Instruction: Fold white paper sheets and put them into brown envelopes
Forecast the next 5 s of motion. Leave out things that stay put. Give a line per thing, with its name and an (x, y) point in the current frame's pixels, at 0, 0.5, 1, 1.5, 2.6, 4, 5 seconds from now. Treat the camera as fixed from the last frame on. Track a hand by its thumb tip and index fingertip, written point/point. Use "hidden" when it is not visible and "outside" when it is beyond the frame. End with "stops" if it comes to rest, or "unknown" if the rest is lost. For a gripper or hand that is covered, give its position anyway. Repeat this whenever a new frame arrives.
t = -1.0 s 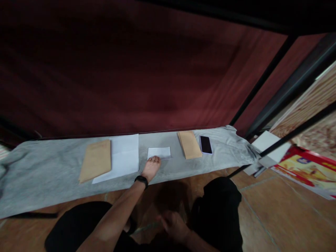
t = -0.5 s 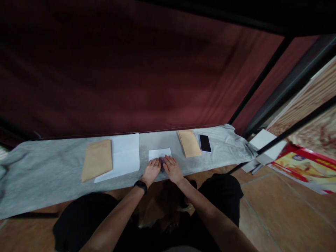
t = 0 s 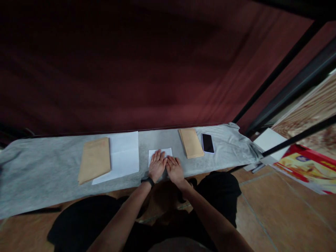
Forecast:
left hand: (165, 161)/(164, 153) (163, 163)/(163, 153) (162, 164)/(159, 155) (160, 163)/(157, 155) (160, 166)/(165, 160) unknown
right hand: (168, 164)/(166, 158) (163, 160)/(163, 153) (164, 159)/(164, 152) (164, 160)/(165, 151) (174, 158)/(171, 154) (169, 162)/(167, 154) (170, 160)/(170, 152)

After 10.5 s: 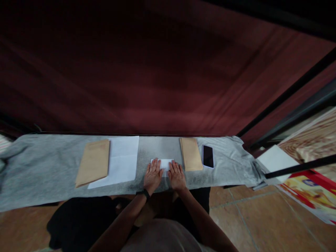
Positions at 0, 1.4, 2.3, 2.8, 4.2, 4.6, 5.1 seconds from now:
left hand: (162, 170)/(160, 161) (164, 172)/(164, 162) (165, 174)/(165, 164) (164, 174)/(163, 164) (166, 182)/(167, 171) (164, 187)/(164, 175) (171, 173)/(172, 164)
right hand: (169, 172)/(169, 164) (168, 171)/(168, 164) (168, 172)/(170, 163) (170, 172)/(171, 163) (170, 183)/(172, 172) (168, 185)/(168, 174) (167, 186)/(168, 176)

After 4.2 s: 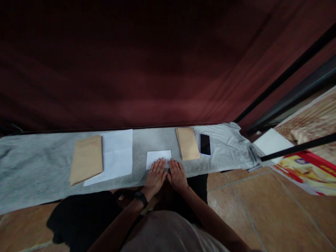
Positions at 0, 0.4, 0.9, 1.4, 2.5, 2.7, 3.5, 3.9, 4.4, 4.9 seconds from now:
left hand: (163, 173)/(163, 162) (161, 178)/(161, 166) (168, 164)/(168, 155) (155, 169)/(155, 159) (152, 153)/(151, 154) (151, 156)/(151, 152) (163, 172)/(161, 161) stops
right hand: (167, 174)/(169, 162) (165, 175)/(165, 165) (164, 177)/(165, 167) (165, 167)/(165, 158) (170, 152)/(168, 153) (170, 153)/(168, 154) (165, 165)/(164, 156) (161, 164)/(161, 154) stops

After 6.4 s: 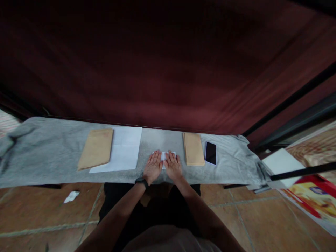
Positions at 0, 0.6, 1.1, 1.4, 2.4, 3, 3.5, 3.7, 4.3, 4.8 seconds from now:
small folded white paper: (164, 160) (163, 159) (165, 161) (164, 161) (164, 160) (164, 160) (163, 161) (165, 161) (166, 153) (164, 163)
left hand: (161, 163)/(161, 152) (167, 163)/(166, 154) (165, 165)/(163, 156) (166, 165)/(163, 156) (173, 162)/(174, 154) (161, 163)/(160, 154) (162, 164)/(160, 154) (161, 164)/(160, 154) (156, 161)/(158, 151) (162, 172)/(163, 161)
right hand: (165, 162)/(166, 154) (171, 163)/(172, 155) (169, 164)/(170, 156) (169, 166)/(171, 157) (170, 173)/(173, 163) (169, 167)/(169, 159) (172, 160)/(171, 153) (173, 158)/(171, 151) (176, 158)/(173, 158) (168, 170)/(168, 161)

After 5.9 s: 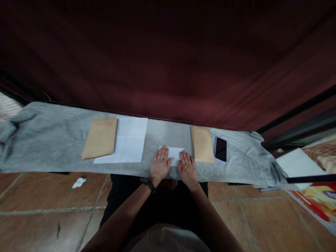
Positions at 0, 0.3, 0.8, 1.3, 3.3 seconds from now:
left hand: (171, 160)/(168, 150) (170, 160)/(167, 149) (171, 161)/(170, 151) (173, 167)/(174, 156) (181, 171)/(182, 160)

